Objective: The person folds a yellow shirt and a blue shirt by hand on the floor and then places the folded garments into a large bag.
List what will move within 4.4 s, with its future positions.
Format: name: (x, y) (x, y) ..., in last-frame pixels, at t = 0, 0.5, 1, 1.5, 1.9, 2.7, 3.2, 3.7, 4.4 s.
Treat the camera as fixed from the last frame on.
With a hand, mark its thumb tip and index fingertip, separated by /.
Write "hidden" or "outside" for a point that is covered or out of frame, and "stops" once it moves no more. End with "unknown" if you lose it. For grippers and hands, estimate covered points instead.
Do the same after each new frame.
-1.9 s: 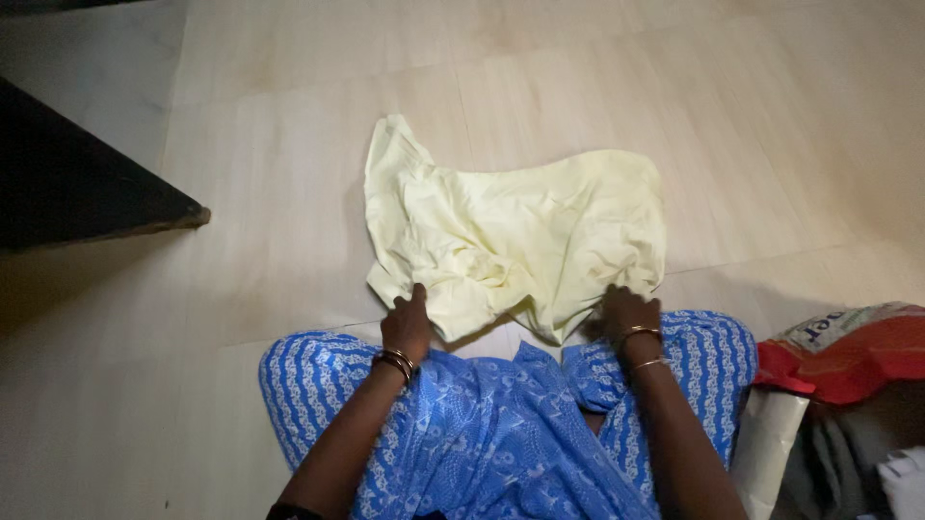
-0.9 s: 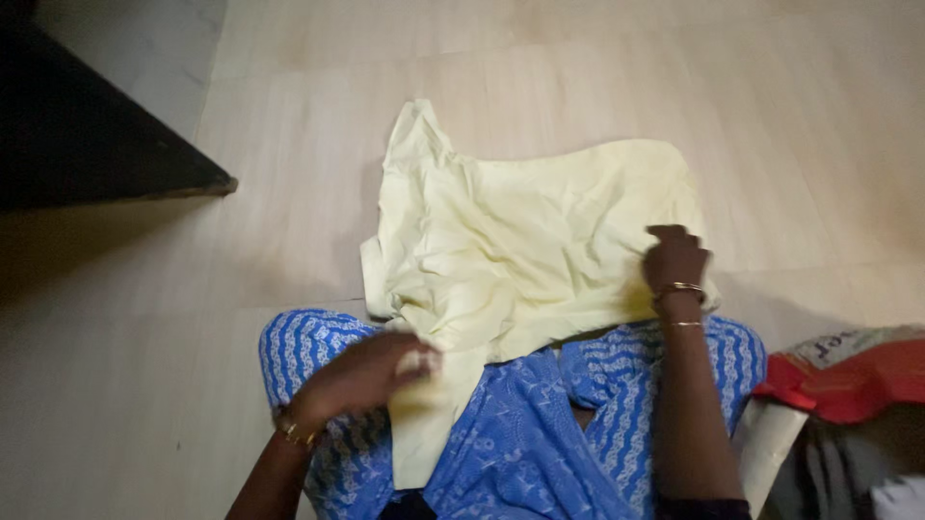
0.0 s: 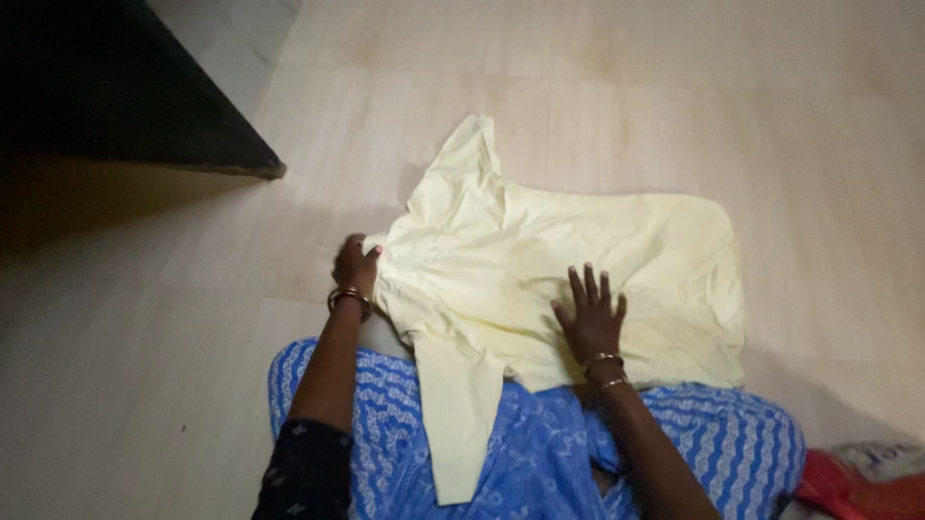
pale yellow shirt: (549, 282) (585, 296) (545, 286) (569, 266) (560, 266) (564, 284) (570, 296) (561, 292) (549, 297)
left hand: (382, 247)/(369, 238) (470, 424)/(464, 410) (432, 407)/(455, 415) (375, 299)/(394, 287) (383, 283)/(398, 274) (378, 398)/(392, 392) (484, 385)/(500, 363) (517, 393)/(537, 332) (496, 235)/(491, 202)
right hand: (555, 306)/(573, 270) (621, 290)/(627, 272) (680, 375)/(740, 363) (750, 318)/(746, 319) (726, 317)/(724, 307) (799, 372)/(805, 365) (785, 349)/(782, 354) (664, 278)/(687, 256) (509, 276)/(516, 244)

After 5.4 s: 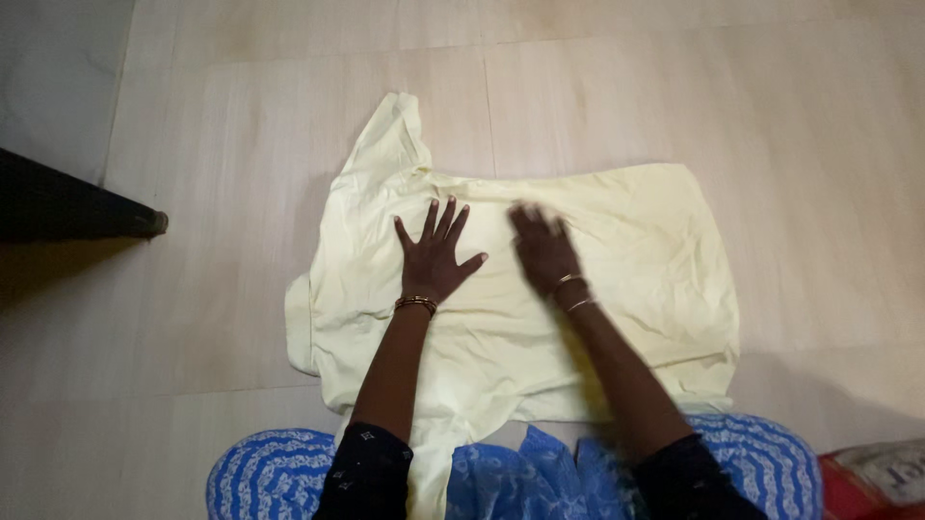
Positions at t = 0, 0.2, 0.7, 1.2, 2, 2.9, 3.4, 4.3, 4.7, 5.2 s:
pale yellow shirt: (512, 300) (512, 294) (525, 313) (519, 292) (505, 294) (528, 299) (499, 310) (495, 304) (522, 296) (551, 293)
left hand: (484, 256)/(463, 205) (488, 262)/(462, 205) (531, 328)/(517, 276) (520, 352)/(498, 308) (518, 381)/(547, 346) (549, 421)/(551, 400) (667, 348)/(633, 290) (663, 381)/(674, 346) (485, 408)/(483, 347) (481, 296)/(471, 264)
right hand: (517, 242)/(514, 209) (616, 200)/(640, 168) (527, 362)/(536, 304) (676, 371)/(709, 370) (708, 254)/(714, 232) (719, 346)/(768, 346) (656, 300)/(669, 271) (778, 293)/(757, 289) (726, 307)/(755, 288) (499, 301)/(503, 270)

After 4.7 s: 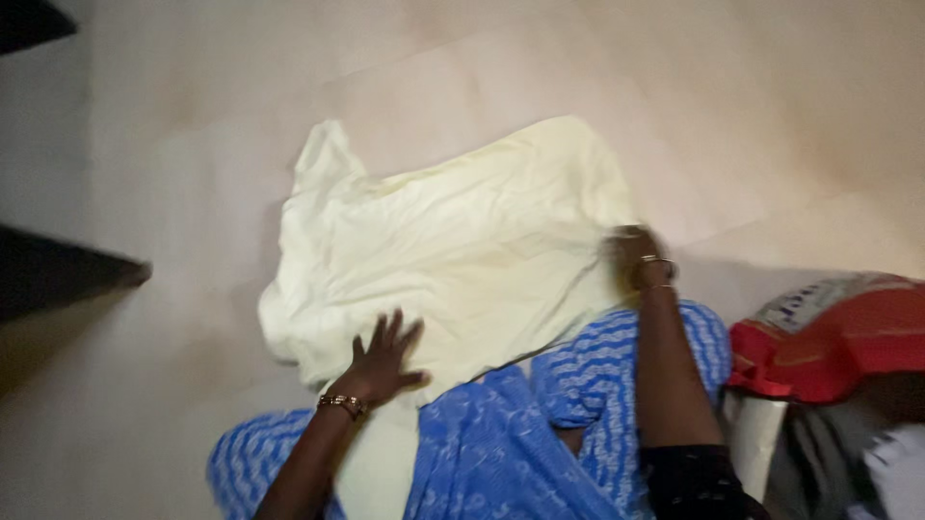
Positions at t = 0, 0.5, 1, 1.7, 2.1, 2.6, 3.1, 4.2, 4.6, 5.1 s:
pale yellow shirt: (445, 267) (472, 259) (468, 269) (457, 265) (467, 268) (472, 275) (478, 274) (469, 293) (459, 281) (457, 288)
left hand: (427, 370)/(417, 319) (407, 277)/(393, 252) (391, 283)/(368, 254) (404, 302)/(384, 263) (379, 292)/(370, 269) (383, 291)/(366, 262) (391, 292)/(367, 263) (347, 246)/(328, 217) (352, 228)/(332, 201) (377, 257)/(352, 225)
right hand: (632, 230)/(652, 206) (432, 280)/(428, 252) (606, 220)/(639, 201) (549, 223)/(573, 198) (399, 282)/(389, 254) (426, 247)/(418, 216) (392, 202)/(393, 167) (549, 184)/(553, 152) (511, 173)/(517, 142) (552, 227)/(564, 188)

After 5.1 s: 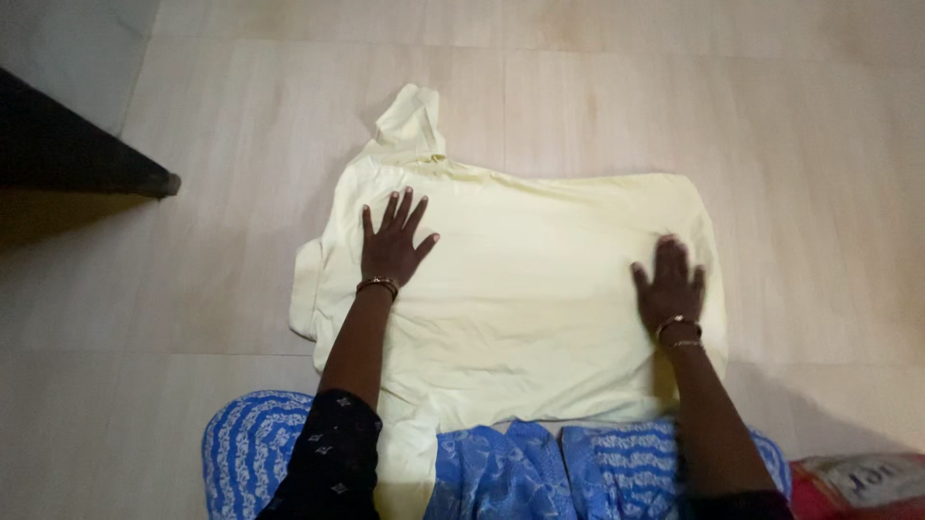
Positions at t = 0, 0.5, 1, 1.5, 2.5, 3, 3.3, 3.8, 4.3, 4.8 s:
pale yellow shirt: (509, 298) (528, 276) (527, 262) (536, 257) (539, 259) (531, 256) (542, 251) (547, 254) (534, 263) (521, 248)
left hand: (440, 238)/(426, 196) (478, 277)/(444, 239) (482, 281)/(450, 234) (501, 325)/(489, 277) (400, 259)/(396, 239) (378, 281)/(354, 277) (397, 285)/(375, 282) (391, 297)/(377, 297) (383, 256)/(372, 245) (392, 283)/(394, 271)
right hand: (625, 270)/(652, 236) (551, 276)/(579, 249) (558, 267)/(591, 239) (674, 319)/(681, 312) (715, 359)/(725, 363) (700, 340)/(728, 328) (548, 290)/(544, 276) (449, 257)/(456, 255) (458, 266)/(456, 255) (424, 299)/(409, 293)

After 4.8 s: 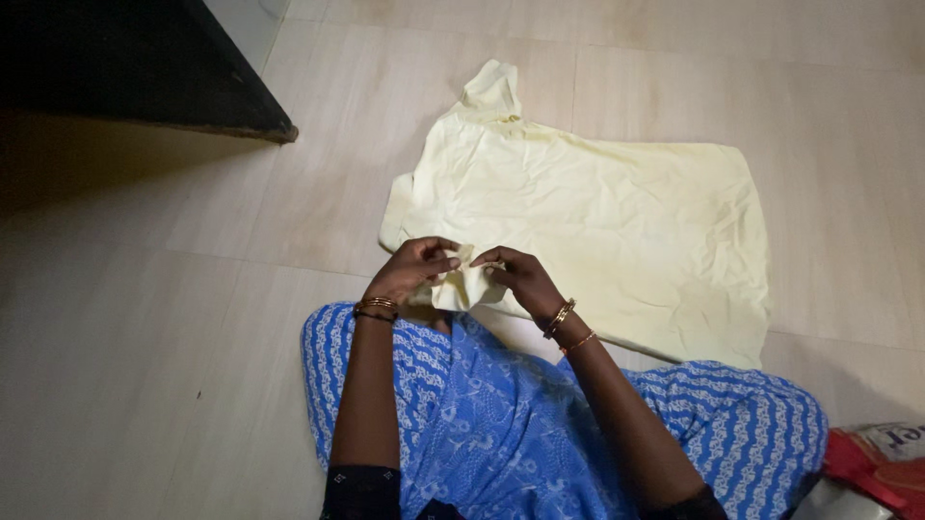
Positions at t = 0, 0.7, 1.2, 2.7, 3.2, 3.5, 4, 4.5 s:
pale yellow shirt: (575, 234) (572, 244) (577, 244) (560, 223) (570, 229) (573, 225) (572, 227) (581, 246)
left hand: (456, 263)/(457, 256) (468, 271)/(467, 259) (454, 250)/(451, 239) (431, 183)/(420, 173) (512, 247)/(511, 238) (463, 323)/(432, 270) (458, 334)/(461, 276) (464, 280)/(453, 270)
right hand: (487, 274)/(474, 268) (483, 316)/(500, 251) (619, 339)/(618, 332) (688, 282)/(698, 267) (563, 245)/(543, 246) (557, 232)/(551, 240) (565, 277)/(566, 279) (543, 260)/(557, 262)

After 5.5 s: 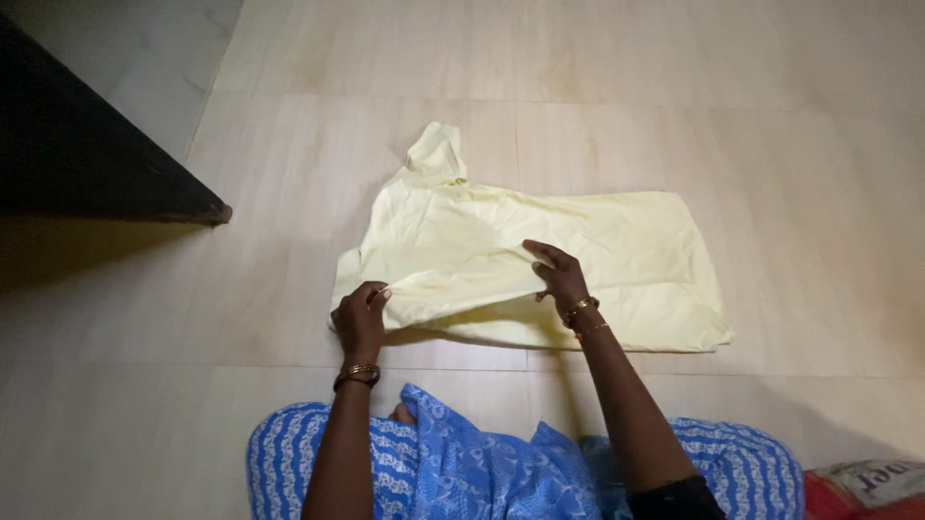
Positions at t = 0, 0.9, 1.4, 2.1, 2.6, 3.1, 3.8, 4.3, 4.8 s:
pale yellow shirt: (526, 267) (541, 260) (543, 259) (537, 260) (550, 270) (545, 267) (532, 264) stops
left hand: (389, 292)/(384, 289) (391, 287)/(391, 275) (388, 298)/(379, 286) (386, 287)/(446, 288) (429, 309)/(435, 306) (398, 295)/(414, 300) (361, 311)/(357, 311) (491, 326)/(497, 290) (489, 329)/(497, 293)
right hand: (537, 268)/(531, 247) (541, 226)/(535, 222) (526, 218)/(524, 201) (560, 284)/(554, 250) (544, 279)/(567, 262) (486, 290)/(491, 262) (558, 294)/(571, 264) (594, 308)/(605, 274) (703, 315)/(745, 315)

